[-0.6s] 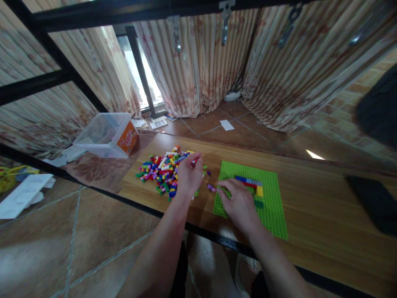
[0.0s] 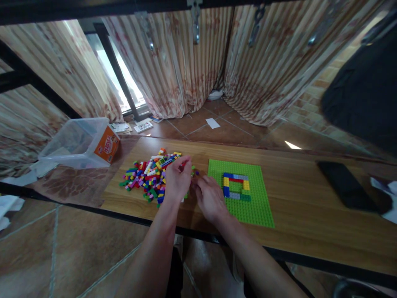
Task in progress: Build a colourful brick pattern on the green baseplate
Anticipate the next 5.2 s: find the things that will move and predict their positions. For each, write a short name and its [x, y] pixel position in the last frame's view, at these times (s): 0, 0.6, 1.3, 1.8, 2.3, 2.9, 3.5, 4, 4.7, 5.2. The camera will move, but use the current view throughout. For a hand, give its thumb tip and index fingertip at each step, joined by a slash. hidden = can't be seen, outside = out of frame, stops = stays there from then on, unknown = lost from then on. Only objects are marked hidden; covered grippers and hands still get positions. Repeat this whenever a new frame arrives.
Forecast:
small purple brick: [203, 188] [220, 190] [238, 192] [241, 193] [241, 194] [242, 193] hidden hidden hidden hidden
left hand: [191, 162]/[193, 157] [220, 178]/[226, 175] [234, 194]/[236, 194] [236, 195]/[238, 196] [240, 198]/[240, 197] [241, 199]/[240, 197] [248, 206]/[246, 194] [230, 181]/[230, 170] [160, 155]/[159, 151] [166, 161]/[169, 157]
right hand: [196, 185]/[191, 185] [243, 183]/[238, 186] [243, 187]/[238, 190] [246, 189]/[239, 191] [246, 190]/[239, 191] [246, 188]/[240, 189] [257, 176]/[251, 177] [265, 172]/[258, 172] [212, 187]/[208, 188] [198, 185]/[195, 184]

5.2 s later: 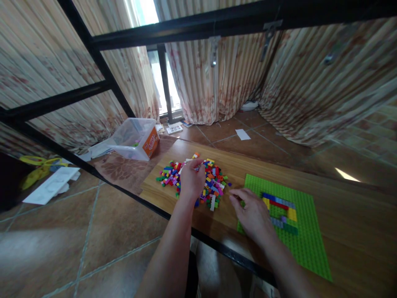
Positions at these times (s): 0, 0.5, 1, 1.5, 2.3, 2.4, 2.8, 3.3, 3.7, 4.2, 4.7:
small light blue brick: hidden hidden [235, 180] [249, 189] [247, 194] [246, 194] [245, 190] [241, 188] [238, 186] [234, 183] [232, 184]
small red brick: hidden hidden [237, 184] [254, 190] [253, 192] [252, 192] [249, 194] [247, 191] [251, 193] [248, 191] [230, 193]
left hand: [202, 165]/[205, 161] [215, 175]/[221, 168] [236, 181]/[240, 172] [256, 188]/[252, 191] [255, 192]/[250, 192] [255, 193]/[250, 192] [244, 180]/[244, 189] [252, 188]/[242, 195] [254, 190]/[244, 193] [239, 174]/[237, 182] [237, 171]/[237, 182]
right hand: [232, 196]/[228, 194] [234, 196]/[228, 196] [245, 193]/[241, 184] [249, 191]/[247, 190] [249, 193]/[244, 192] [248, 193]/[244, 192] [248, 191]/[245, 189] [240, 193]/[237, 191] [242, 196]/[240, 192] [242, 194]/[241, 189] [238, 191]/[237, 187]

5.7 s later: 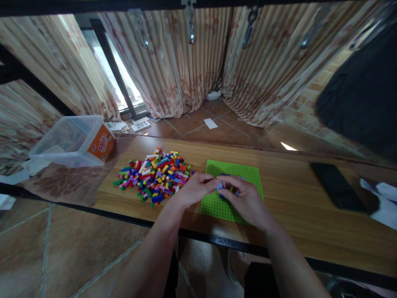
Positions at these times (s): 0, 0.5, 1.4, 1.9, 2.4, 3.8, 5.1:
small light blue brick: [220, 186] [242, 183] [238, 186] [238, 185] [238, 186] [233, 183] [233, 183]
left hand: [222, 182]/[216, 192] [230, 184]/[230, 195] [239, 194]/[241, 199] [239, 194]/[241, 194] [241, 196]/[243, 199] [201, 174]/[204, 167] [201, 179]/[202, 169]
right hand: [219, 189]/[214, 182] [241, 185]/[241, 180] [238, 187]/[237, 181] [243, 184]/[242, 184] [242, 184]/[241, 184] [237, 182]/[239, 174] [222, 187]/[240, 169]

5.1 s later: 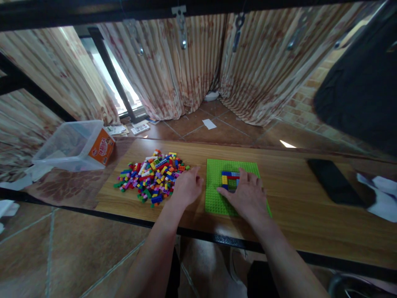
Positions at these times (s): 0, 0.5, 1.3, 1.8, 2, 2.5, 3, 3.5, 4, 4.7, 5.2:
long dark blue brick: [158, 199] [158, 199] [158, 199] [158, 199] [158, 199] [158, 199] [158, 199] [158, 200] [171, 177] [184, 171] [183, 172]
tiny pink brick: [196, 191] [196, 191] [196, 191] [196, 191] [191, 189] [182, 188] hidden hidden hidden hidden hidden
left hand: [199, 179]/[201, 169] [199, 178]/[200, 169] [188, 168]/[191, 160] [165, 158]/[167, 153] [161, 157]/[163, 153] [155, 158]/[157, 153] [148, 157]/[150, 153] [149, 157]/[150, 153] [164, 159]/[165, 157] [185, 172]/[190, 173] [182, 174]/[186, 169]
right hand: [220, 186]/[238, 168] [238, 191]/[233, 165] [231, 182]/[231, 164] [201, 190]/[199, 191] [196, 191]/[194, 192] [184, 187]/[181, 186] [160, 202]/[157, 196] [160, 201]/[158, 199] [173, 182]/[171, 180] [187, 173]/[187, 172] [193, 186]/[187, 185]

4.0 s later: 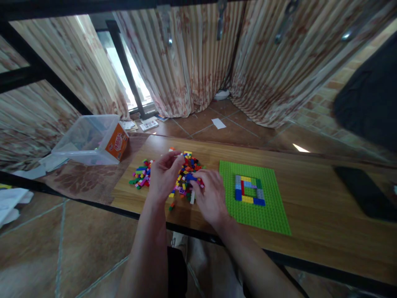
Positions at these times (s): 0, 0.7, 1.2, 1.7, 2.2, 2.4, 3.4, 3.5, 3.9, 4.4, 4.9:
long dark blue brick: [191, 177] [206, 172] [203, 172] [208, 176] [213, 177] [220, 175] [256, 187] [254, 187] [252, 188] [248, 189] [248, 191]
left hand: [186, 158]/[185, 155] [209, 172]/[212, 174] [203, 175]/[206, 169] [204, 176]/[211, 172] [206, 178]/[214, 178] [206, 178]/[212, 176] [235, 188]/[241, 188] stops
right hand: [193, 182]/[190, 179] [210, 174]/[208, 172] [210, 187]/[204, 185] [208, 185]/[207, 173] [212, 181]/[210, 174] [221, 179]/[218, 171] [259, 190]/[254, 186] [258, 191]/[253, 187] [255, 192]/[252, 189] [249, 193]/[244, 186] [250, 197]/[244, 191]

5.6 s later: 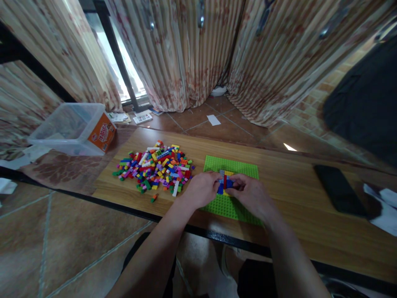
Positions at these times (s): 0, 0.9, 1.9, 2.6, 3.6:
right hand: [227, 190]/[227, 183] [236, 183]/[233, 180] [233, 182]/[229, 187] [233, 183]/[228, 187] [248, 171]/[244, 175]

